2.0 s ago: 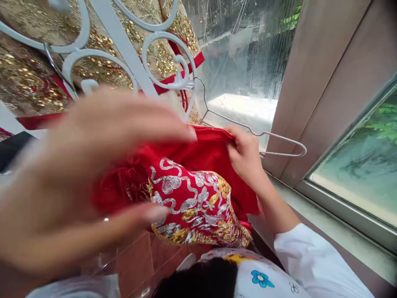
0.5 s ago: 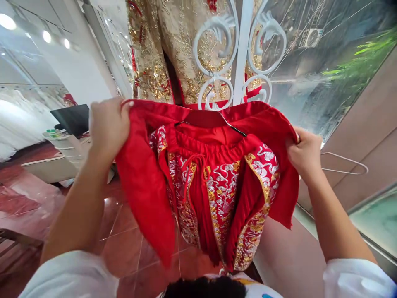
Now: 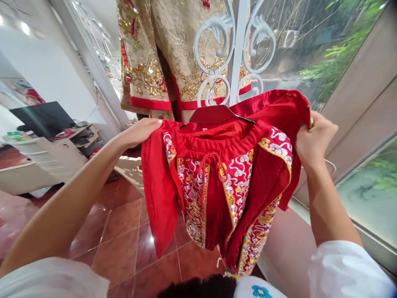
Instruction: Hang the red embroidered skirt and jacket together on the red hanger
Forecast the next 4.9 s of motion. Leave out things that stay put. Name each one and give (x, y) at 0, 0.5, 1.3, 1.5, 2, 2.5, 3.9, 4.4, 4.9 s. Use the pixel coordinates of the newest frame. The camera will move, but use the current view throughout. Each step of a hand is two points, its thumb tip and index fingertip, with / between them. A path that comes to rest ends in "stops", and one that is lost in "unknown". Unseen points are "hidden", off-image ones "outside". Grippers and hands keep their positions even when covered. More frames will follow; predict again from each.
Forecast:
red embroidered jacket: (217, 132) (206, 140) (210, 153) (205, 158) (205, 160) (199, 161) (209, 161) (207, 160) (234, 160)
red embroidered skirt: (220, 195) (220, 195) (220, 195) (230, 199) (230, 200) (224, 205) hidden hidden (244, 202)
left hand: (162, 122)/(162, 132) (150, 123)/(154, 130) (214, 142)/(198, 146) (245, 151)/(239, 136) (244, 142)/(245, 133) (245, 156)/(240, 140) (223, 168)/(221, 149) unknown
right hand: (305, 124)/(293, 117) (285, 140)/(275, 132) (264, 152)/(255, 140) (274, 146)/(266, 133) (282, 149)/(270, 138) (278, 145)/(265, 140) (223, 185)/(221, 162) (245, 187)/(244, 190) (284, 180)/(291, 160)

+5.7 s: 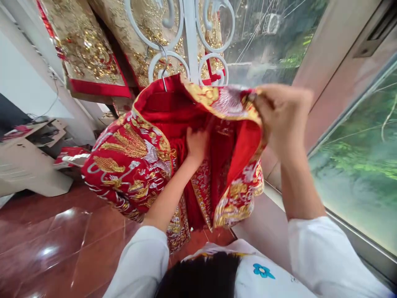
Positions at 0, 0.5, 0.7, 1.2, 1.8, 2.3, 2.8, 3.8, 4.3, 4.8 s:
red embroidered jacket: (171, 157) (184, 160) (181, 163) (175, 167) (177, 171) (179, 163) (181, 160) (177, 159) (179, 154) (180, 150)
red embroidered skirt: (198, 195) (174, 209) stops
left hand: (210, 135)/(209, 130) (163, 169)/(167, 158) (130, 142)/(114, 116) (118, 116)/(130, 129) (133, 104)/(139, 124) (138, 106)/(132, 117) (138, 110)/(142, 113) (188, 181)/(187, 191) (183, 207)/(183, 214) (187, 222)/(183, 223)
right hand: (245, 101)/(240, 117) (223, 128)/(226, 111) (219, 119)/(222, 103) (224, 116)/(216, 124) (230, 123)/(220, 132) (219, 102)/(220, 112) (214, 104)/(215, 110) (190, 173)/(197, 180) (203, 204)/(208, 201) unknown

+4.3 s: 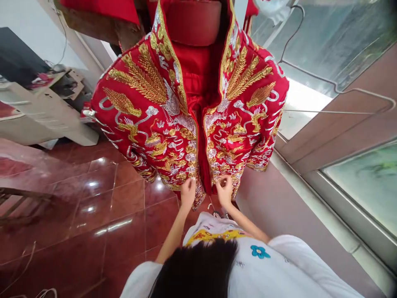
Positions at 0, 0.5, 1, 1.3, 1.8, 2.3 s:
left hand: (195, 176)/(195, 182) (197, 189)/(193, 189) (208, 199)/(205, 201) (208, 199)/(206, 203) (210, 196)/(209, 196) (209, 196)/(209, 194)

